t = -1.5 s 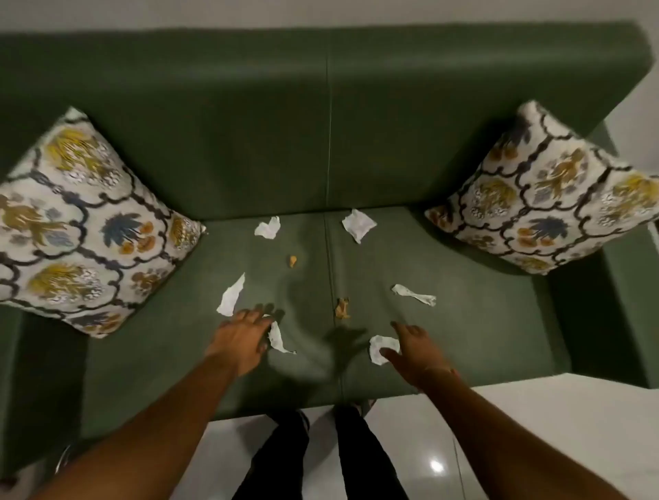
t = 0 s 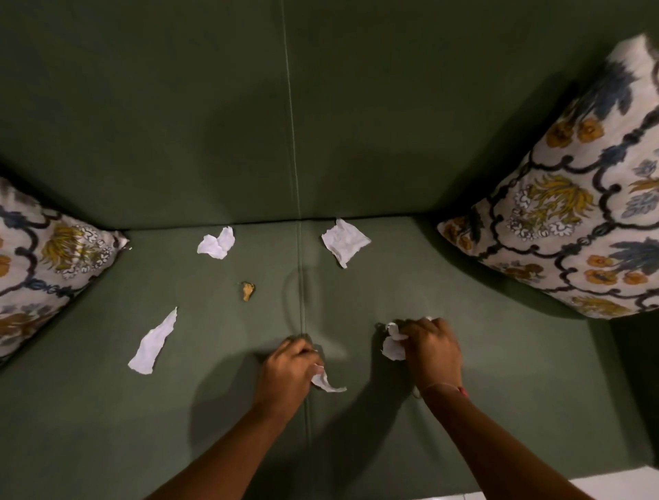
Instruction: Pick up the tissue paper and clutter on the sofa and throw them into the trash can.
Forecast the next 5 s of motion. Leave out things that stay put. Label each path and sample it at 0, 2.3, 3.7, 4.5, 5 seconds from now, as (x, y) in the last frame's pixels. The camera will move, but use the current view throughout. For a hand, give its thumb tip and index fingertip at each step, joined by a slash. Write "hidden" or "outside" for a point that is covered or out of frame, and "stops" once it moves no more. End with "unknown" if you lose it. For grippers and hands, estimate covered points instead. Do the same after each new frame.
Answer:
small crumpled white tissue: (216, 243) hidden (212, 246) (184, 330) outside
square white tissue piece: (345, 241) outside hidden hidden hidden
long white tissue strip: (152, 343) (152, 343) (158, 337) (112, 409) outside
left hand: (317, 379)/(319, 376) outside (145, 337)/(148, 343) (102, 406)/(109, 407) outside
right hand: (400, 344)/(398, 330) outside (213, 270)/(211, 236) (165, 344)/(170, 343) outside

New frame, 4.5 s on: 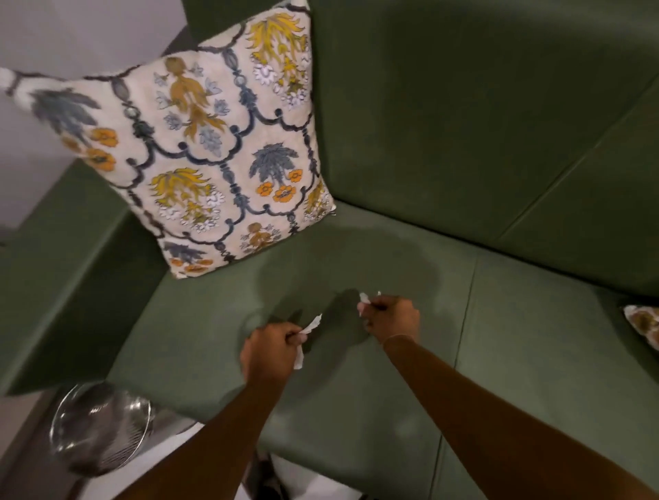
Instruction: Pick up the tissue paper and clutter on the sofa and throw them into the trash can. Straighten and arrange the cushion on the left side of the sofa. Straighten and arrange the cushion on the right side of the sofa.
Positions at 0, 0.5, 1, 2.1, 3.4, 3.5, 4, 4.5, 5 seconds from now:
small crumpled white tissue: (366, 300) (148, 418) (120, 401) hidden hidden hidden hidden hidden hidden
long white tissue strip: (304, 338) (111, 452) (104, 432) hidden hidden hidden hidden hidden hidden
floral patterned cushion: (201, 149) (201, 149) (201, 149) (205, 146) (450, 206) stops
floral patterned cushion: (646, 323) hidden hidden hidden outside outside outside outside outside
left hand: (302, 333)/(305, 336) (101, 436)/(109, 437) (80, 438)/(85, 434) (203, 231)/(162, 202) outside/(651, 303) outside outside outside/(647, 279) outside/(631, 253)
right hand: (358, 305)/(360, 306) (146, 440)/(137, 441) (107, 414)/(120, 409) (292, 191)/(306, 169) outside outside outside outside outside

